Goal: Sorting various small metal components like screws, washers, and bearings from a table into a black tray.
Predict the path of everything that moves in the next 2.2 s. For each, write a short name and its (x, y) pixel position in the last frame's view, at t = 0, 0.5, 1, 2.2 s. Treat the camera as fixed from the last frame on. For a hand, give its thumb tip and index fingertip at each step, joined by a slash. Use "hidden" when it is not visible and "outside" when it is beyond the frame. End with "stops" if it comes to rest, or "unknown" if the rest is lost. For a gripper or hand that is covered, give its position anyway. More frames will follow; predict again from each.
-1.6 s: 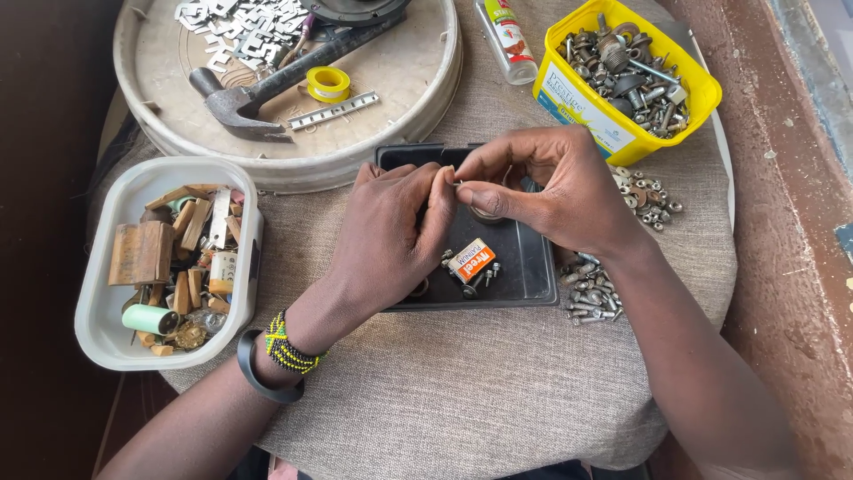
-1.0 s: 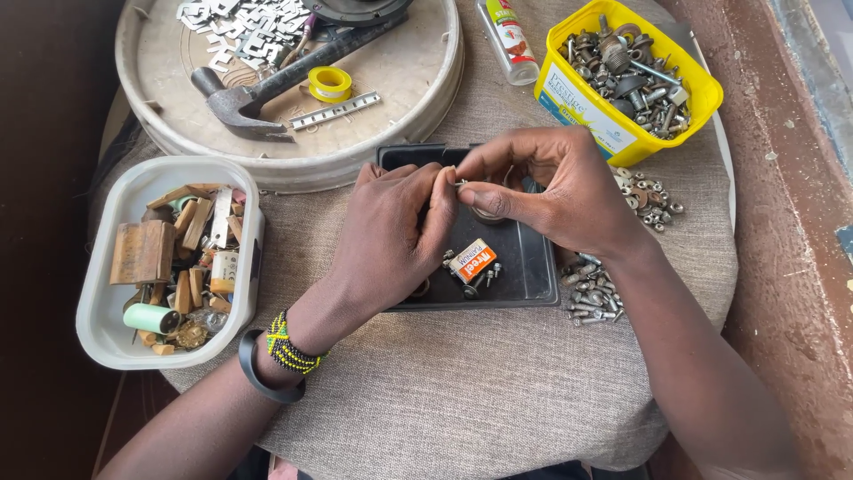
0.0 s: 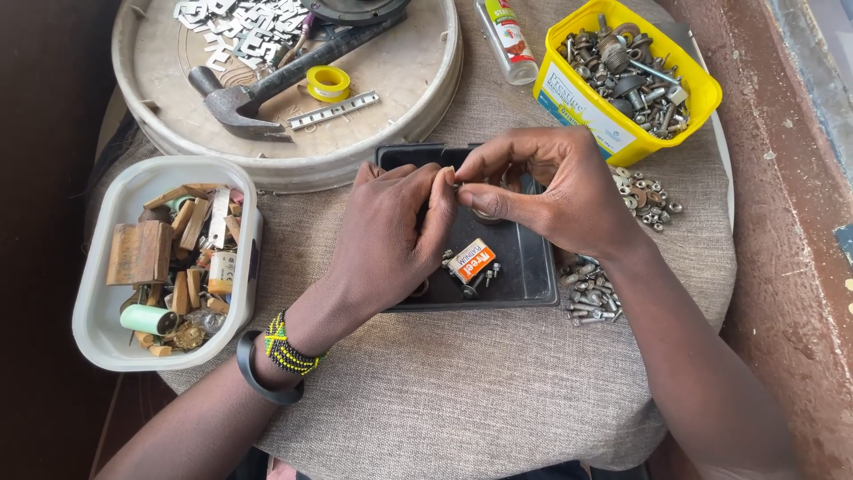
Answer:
small silver screw: (454, 184) (455, 182) (456, 183) (460, 167)
left hand: (451, 180)/(436, 217) (447, 178)/(437, 216) (448, 177)/(434, 217) (456, 180)/(456, 188)
right hand: (461, 194)/(460, 180) (460, 195)/(461, 166) (459, 197)/(461, 173) (521, 144)/(528, 140)

